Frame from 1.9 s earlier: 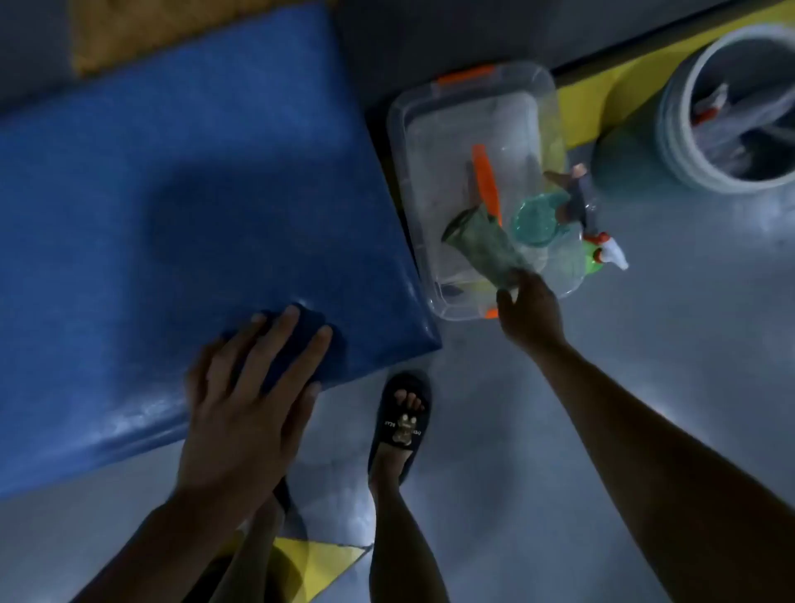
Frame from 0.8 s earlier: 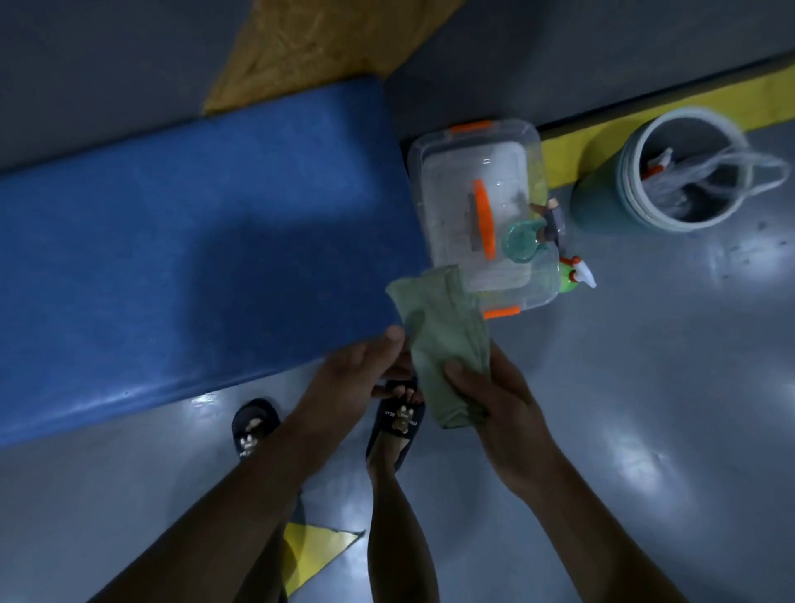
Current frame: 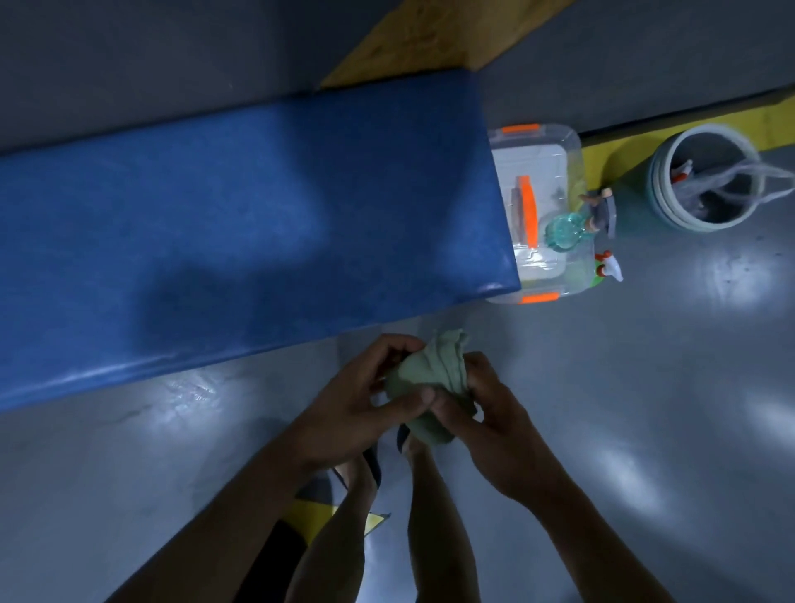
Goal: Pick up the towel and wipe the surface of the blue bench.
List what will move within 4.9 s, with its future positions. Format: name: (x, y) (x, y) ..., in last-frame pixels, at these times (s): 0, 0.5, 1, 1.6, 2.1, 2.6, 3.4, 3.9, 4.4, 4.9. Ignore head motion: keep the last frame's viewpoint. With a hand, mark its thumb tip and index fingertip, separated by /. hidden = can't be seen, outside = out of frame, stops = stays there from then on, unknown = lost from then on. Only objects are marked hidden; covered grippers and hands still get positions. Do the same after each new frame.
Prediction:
light green towel: (432, 377) (439, 365) (561, 259) (529, 260) (558, 264) (426, 300) (458, 274) (502, 270) (557, 273) (508, 276)
left hand: (430, 391)/(426, 352) (437, 361)/(437, 344) (344, 298)/(329, 252) (343, 305)/(330, 264) (344, 307)/(331, 267) (344, 309)/(332, 266) (304, 320)/(303, 257) stops
right hand: (429, 394)/(433, 384) (446, 375)/(447, 347) (554, 265)/(571, 253) (517, 272)/(540, 245) (548, 279)/(567, 255) (429, 322)/(426, 291) (455, 288)/(470, 260) (496, 281)/(512, 259) (545, 284)/(571, 252) (510, 290)/(527, 253)

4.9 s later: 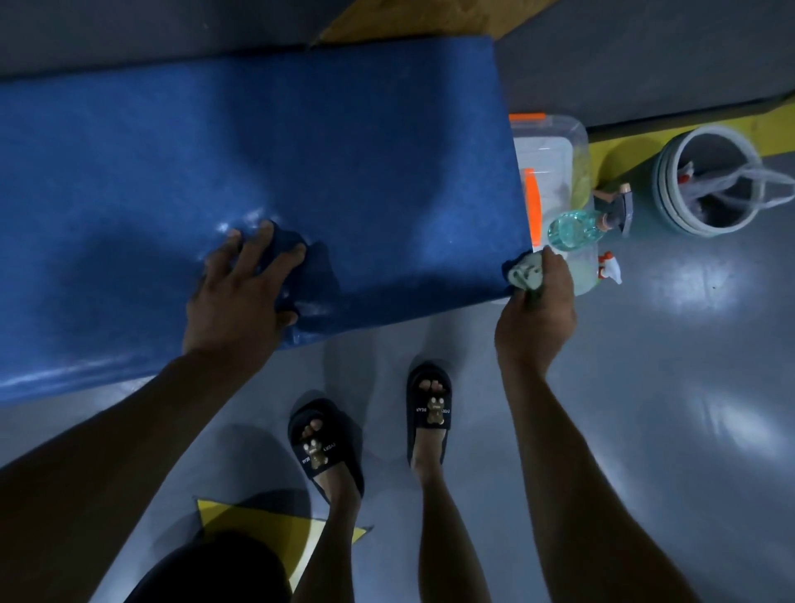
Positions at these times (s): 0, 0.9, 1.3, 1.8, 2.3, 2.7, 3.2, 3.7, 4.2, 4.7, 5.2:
light green towel: (528, 272) (495, 236) (534, 223) (459, 221) (383, 250) (357, 217) (453, 179) (472, 133) (512, 124) (478, 90) (486, 59)
left hand: (290, 313)/(294, 245) (290, 315)/(294, 243) (292, 317)/(294, 245) (294, 312)/(295, 240) (291, 322)/(293, 246) (285, 325)/(290, 248) (266, 281)/(268, 189) (268, 293)/(276, 199) stops
right hand: (530, 289)/(550, 248) (490, 246)/(510, 209) (530, 242)/(546, 193) (477, 242)/(456, 195) (403, 267)/(372, 225) (365, 243)/(359, 189) (450, 204)/(468, 148) (454, 159)/(483, 105) (504, 144)/(534, 108) (488, 111)/(495, 49) (493, 87)/(500, 22)

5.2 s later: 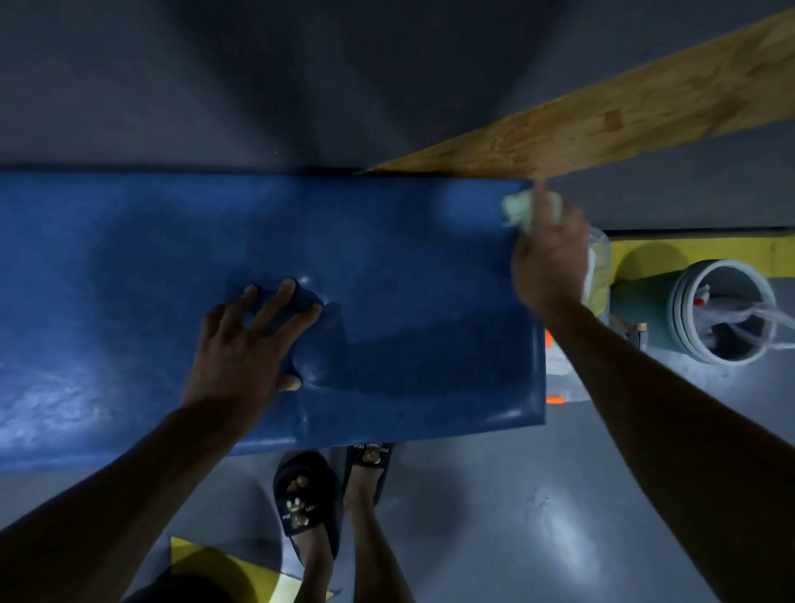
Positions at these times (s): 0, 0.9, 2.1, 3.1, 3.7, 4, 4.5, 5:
light green towel: (527, 209) (529, 181) (343, 181) (388, 188) (342, 199) (323, 203) (406, 208) (439, 219)
left hand: (286, 396)/(306, 312) (283, 396)/(304, 312) (282, 398)/(301, 312) (213, 364)/(231, 278) (182, 362)/(196, 281) stops
right hand: (530, 235)/(545, 182) (530, 185)/(555, 170) (350, 203)/(361, 169) (406, 203)/(406, 164) (353, 222)/(363, 180) (311, 227)/(340, 196) (393, 236)/(426, 212) (433, 246)/(467, 220)

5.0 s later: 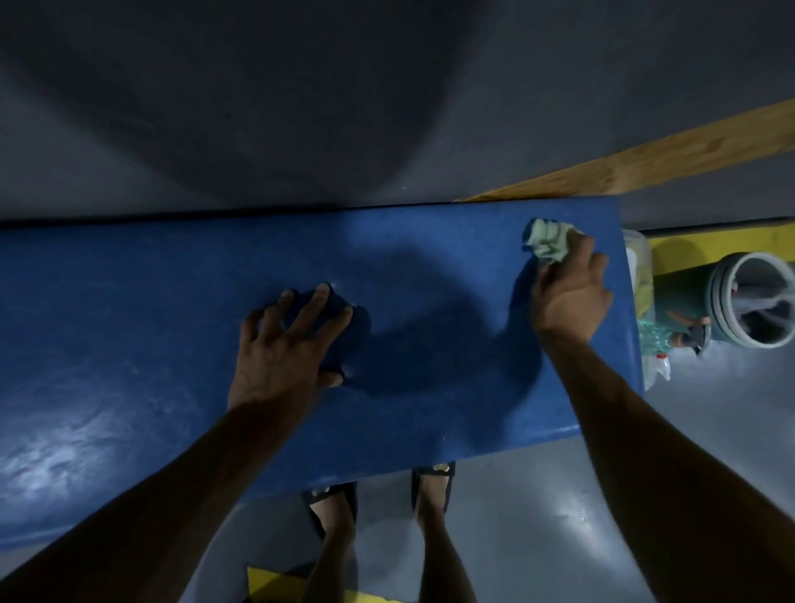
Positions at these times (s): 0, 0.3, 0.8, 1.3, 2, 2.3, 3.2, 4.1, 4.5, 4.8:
light green towel: (550, 240) (375, 319) (387, 335) (446, 324) (383, 390) (573, 345) (394, 450) (562, 431) (399, 466) (531, 439)
left hand: (327, 387)/(336, 312) (331, 383)/(335, 311) (332, 383)/(338, 310) (331, 381)/(342, 311) (336, 375)/(343, 306) (339, 373)/(344, 305) (303, 460)/(318, 401) (310, 458)/(321, 400) (315, 454)/(324, 398) (306, 451)/(316, 399)
right hand: (547, 265)/(577, 240) (388, 344)/(381, 301) (394, 359)/(394, 321) (444, 351)/(456, 319) (404, 407)/(398, 374) (569, 370)/(588, 348) (406, 473)/(408, 438) (558, 451)/(584, 427) (404, 492)/(411, 461) (527, 461)/(551, 441)

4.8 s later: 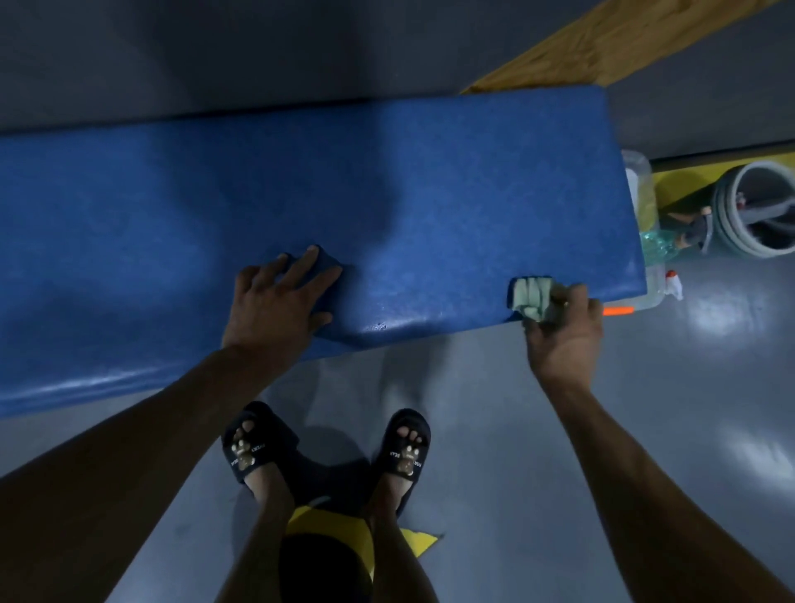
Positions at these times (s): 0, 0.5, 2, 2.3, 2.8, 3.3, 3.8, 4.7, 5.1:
light green towel: (533, 298) (416, 324) (376, 284) (365, 278) (284, 286) (240, 281) (267, 241) (423, 168) (227, 217)
left hand: (323, 314)/(329, 266) (258, 325)/(267, 271) (215, 333)/(215, 277) (213, 335)/(213, 277) (210, 333)/(213, 279) (211, 339)/(213, 283) (210, 339)/(215, 281) (207, 332)/(211, 270) (190, 312)/(194, 234)
right hand: (530, 319)/(552, 298) (419, 340)/(429, 311) (369, 303)/(386, 277) (372, 301)/(374, 259) (304, 313)/(288, 268) (256, 309)/(235, 266) (276, 258)/(269, 214) (433, 194)/(434, 141) (247, 242)/(218, 192)

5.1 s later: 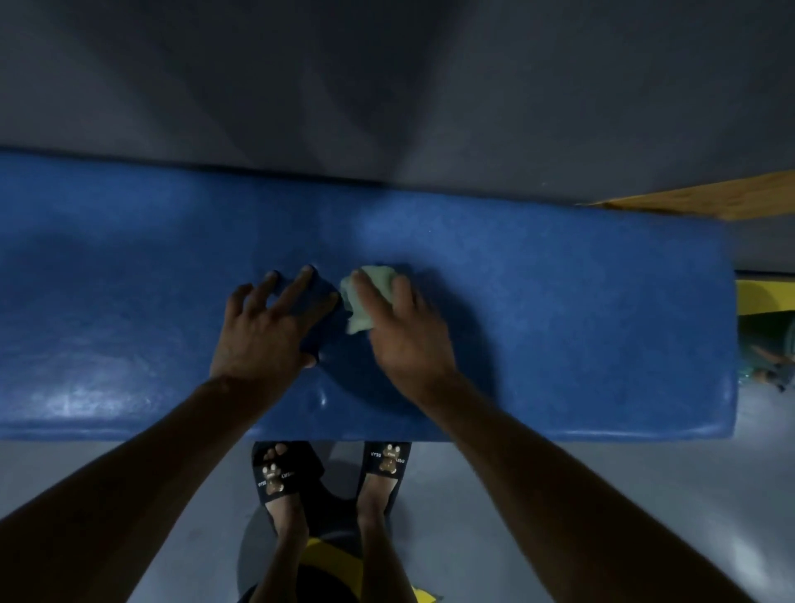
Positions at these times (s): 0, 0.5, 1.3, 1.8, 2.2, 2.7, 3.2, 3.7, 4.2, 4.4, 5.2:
light green towel: (365, 296) (440, 244) (385, 206) (565, 209) (525, 205) (416, 204) (497, 198) (333, 197) (205, 193) (285, 207) (403, 247)
left hand: (303, 374)/(324, 299) (306, 373)/(327, 301) (305, 375)/(325, 304) (304, 372)/(326, 300) (304, 370)/(323, 299) (306, 375)/(327, 303) (305, 375)/(325, 303) (288, 373)/(314, 301) (183, 358)/(211, 281) stops
right hand: (376, 322)/(364, 272) (434, 274)/(443, 222) (396, 226)/(397, 183) (554, 225)/(587, 204) (534, 229)/(541, 189) (423, 225)/(432, 179) (499, 211)/(522, 188) (349, 212)/(350, 181) (224, 210)/(226, 180) (301, 226)/(305, 194) (407, 273)/(422, 239)

